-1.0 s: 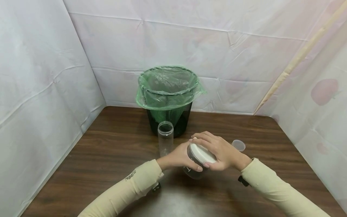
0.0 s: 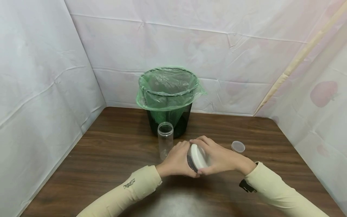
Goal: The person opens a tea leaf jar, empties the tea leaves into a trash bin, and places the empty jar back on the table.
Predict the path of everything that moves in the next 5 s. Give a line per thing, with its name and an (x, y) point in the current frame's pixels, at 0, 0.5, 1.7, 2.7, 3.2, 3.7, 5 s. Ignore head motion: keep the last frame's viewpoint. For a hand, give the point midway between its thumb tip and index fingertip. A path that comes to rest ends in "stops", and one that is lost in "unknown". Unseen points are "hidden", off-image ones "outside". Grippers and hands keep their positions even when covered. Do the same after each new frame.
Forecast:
white round jar lid: (199, 157) (199, 159) (200, 158) (205, 157) (215, 141) (215, 136) (213, 143)
right hand: (194, 158) (194, 149) (196, 160) (203, 161) (213, 144) (213, 138) (211, 142)

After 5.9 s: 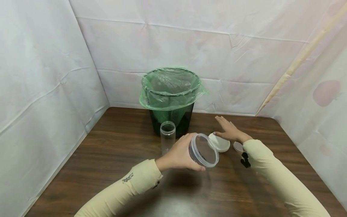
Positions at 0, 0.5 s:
wide clear plastic tea jar: (202, 151) (202, 122)
left hand: (202, 153) (203, 120)
right hand: (214, 125) (217, 92)

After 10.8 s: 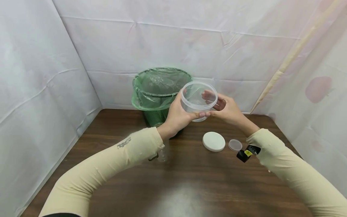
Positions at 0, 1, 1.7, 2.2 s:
wide clear plastic tea jar: (198, 101) (199, 124) (194, 138) (191, 143)
left hand: (197, 99) (197, 122) (192, 139) (189, 144)
right hand: (205, 102) (205, 124) (200, 140) (197, 146)

